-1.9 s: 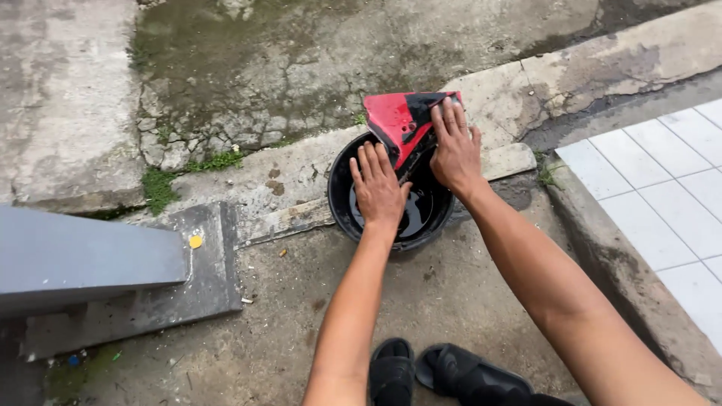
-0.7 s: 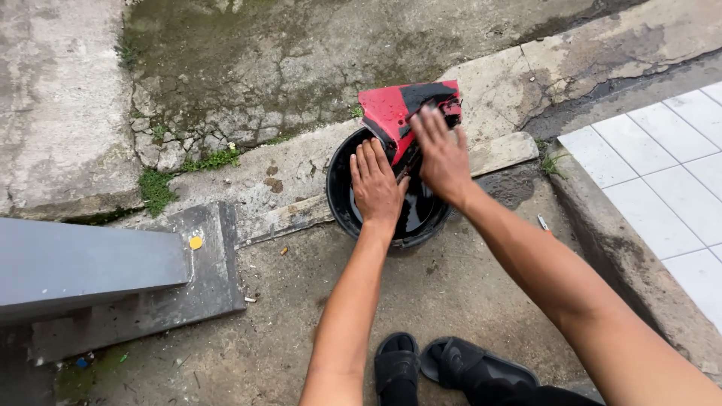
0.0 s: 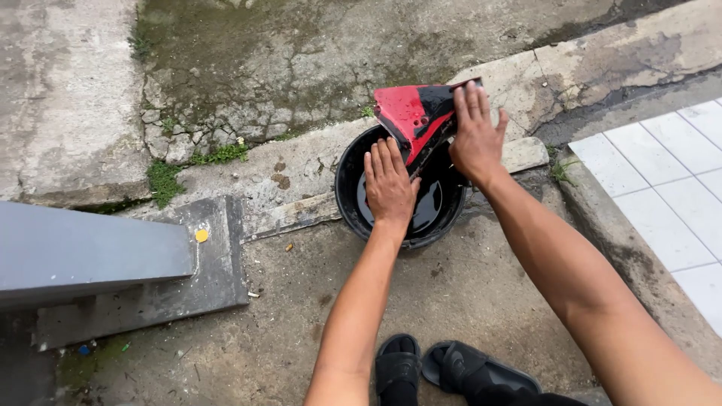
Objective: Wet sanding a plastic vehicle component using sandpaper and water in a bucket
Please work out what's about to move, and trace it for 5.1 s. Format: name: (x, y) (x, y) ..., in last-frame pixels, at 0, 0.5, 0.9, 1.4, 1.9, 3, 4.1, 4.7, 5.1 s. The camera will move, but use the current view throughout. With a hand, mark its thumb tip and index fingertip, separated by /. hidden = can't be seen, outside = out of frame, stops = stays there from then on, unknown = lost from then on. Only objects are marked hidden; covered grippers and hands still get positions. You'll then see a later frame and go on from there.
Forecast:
small piece of dark sandpaper: (468, 83) (451, 98) (422, 130) (452, 102) (463, 79) (448, 90) (432, 119) (433, 121) (447, 99)
left hand: (415, 183)/(390, 140) (416, 182)/(389, 140) (409, 170)/(386, 139) (416, 182)/(389, 139) stops
right hand: (472, 140)/(458, 90) (457, 147)/(438, 103) (423, 179)/(408, 137) (460, 157)/(437, 110) (469, 135)/(451, 87) (457, 139)/(433, 98) (445, 167)/(419, 127) (449, 170)/(422, 129) (453, 152)/(434, 107)

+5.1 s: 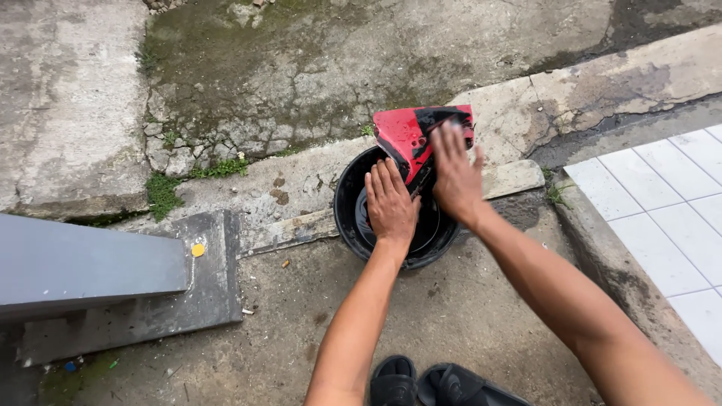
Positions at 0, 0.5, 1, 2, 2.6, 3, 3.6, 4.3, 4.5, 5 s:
small piece of dark sandpaper: (447, 123) (465, 108) (466, 100) (441, 134) (441, 141) (442, 141) (449, 122) (448, 115) (448, 119) (451, 105)
left hand: (416, 201)/(389, 161) (416, 201)/(391, 161) (417, 201)/(391, 160) (417, 204)/(389, 163) (418, 205)/(388, 164) (417, 204)/(388, 165) (419, 204)/(387, 164) (419, 203)/(386, 163) (420, 205)/(387, 163) (418, 198)/(382, 147)
right hand: (452, 174)/(434, 130) (470, 165)/(453, 114) (471, 153)/(455, 108) (436, 179)/(425, 140) (441, 188)/(424, 147) (444, 190)/(424, 147) (451, 168)/(433, 135) (444, 163)/(434, 130) (445, 167)/(436, 131) (452, 157)/(442, 109)

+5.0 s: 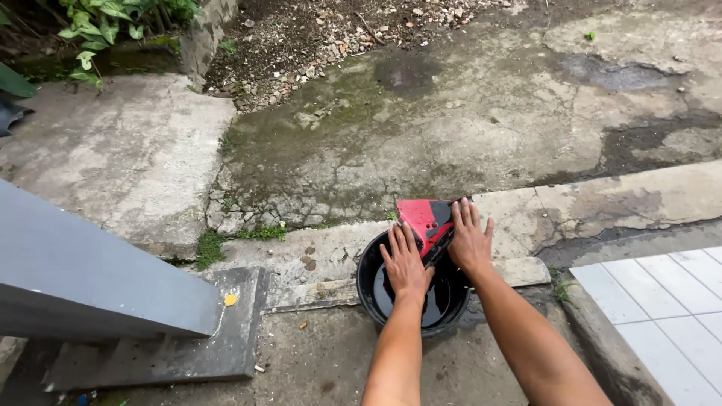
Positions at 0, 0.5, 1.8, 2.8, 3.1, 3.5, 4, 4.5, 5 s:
small piece of dark sandpaper: (461, 201) (449, 210) (468, 209) (447, 226) (462, 216) (466, 210) (439, 231) stops
right hand: (462, 241)/(454, 204) (455, 244)/(437, 214) (471, 247)/(457, 213) (451, 264)/(437, 231) (461, 257)/(449, 220) (469, 250)/(454, 216) (440, 264)/(427, 237) (449, 262)/(434, 234) (439, 268)/(432, 234)

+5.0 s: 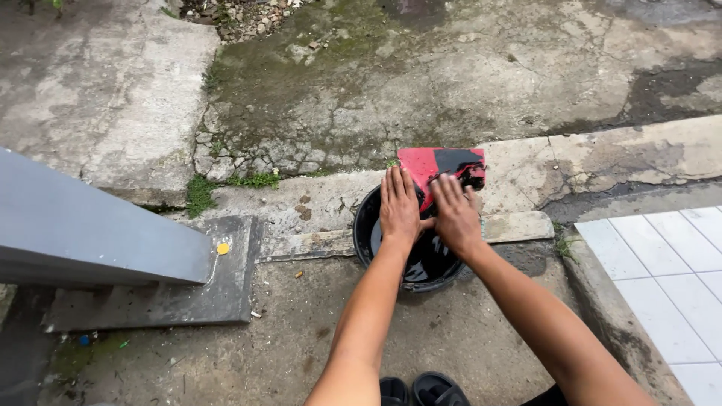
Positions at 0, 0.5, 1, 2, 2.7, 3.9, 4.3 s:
small piece of dark sandpaper: (443, 177) (464, 162) (474, 152) (458, 172) (437, 182) (442, 183) (442, 177)
right hand: (439, 218)/(433, 182) (463, 206)/(452, 167) (471, 202)/(464, 158) (464, 212)/(446, 175) (443, 221)/(429, 187) (446, 220)/(434, 188) (442, 218)/(432, 181)

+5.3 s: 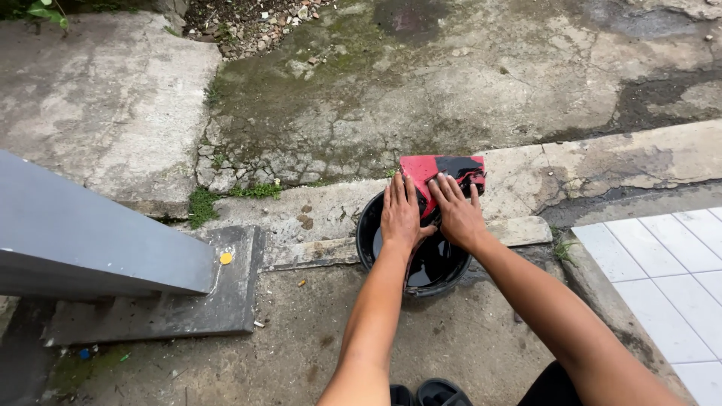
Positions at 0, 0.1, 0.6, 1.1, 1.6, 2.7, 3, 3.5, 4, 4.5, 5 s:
small piece of dark sandpaper: (440, 177) (439, 179) (450, 173) (445, 175) (440, 187) (441, 192) (448, 177) (444, 177) (441, 181) (444, 186) (440, 189)
left hand: (434, 231)/(409, 177) (434, 230)/(410, 176) (434, 233)/(410, 178) (432, 211)/(409, 179) stops
right hand: (442, 219)/(430, 182) (440, 225)/(430, 185) (455, 212)/(437, 178) (438, 201)/(434, 179) (436, 214)/(431, 193) (437, 218)/(432, 198) (438, 201)/(435, 182) (436, 202)/(432, 182) (435, 207)/(430, 188) (439, 211)/(434, 191) (437, 216)/(430, 195)

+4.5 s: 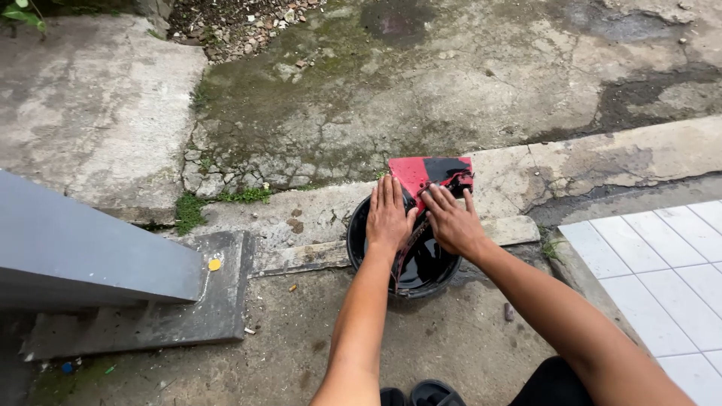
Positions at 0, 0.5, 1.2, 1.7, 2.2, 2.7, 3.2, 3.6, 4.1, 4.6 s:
small piece of dark sandpaper: (431, 188) (427, 191) (435, 177) (437, 179) (437, 179) (436, 183) (432, 189) (442, 180) (454, 167) (460, 161)
right hand: (426, 213)/(421, 194) (425, 218)/(417, 198) (430, 202)/(425, 182) (432, 205)/(426, 184) (431, 205)/(426, 184) (433, 212)/(425, 191) (432, 216)/(424, 194) (436, 208)/(429, 186) (444, 194)/(440, 172) (453, 191)/(449, 167)

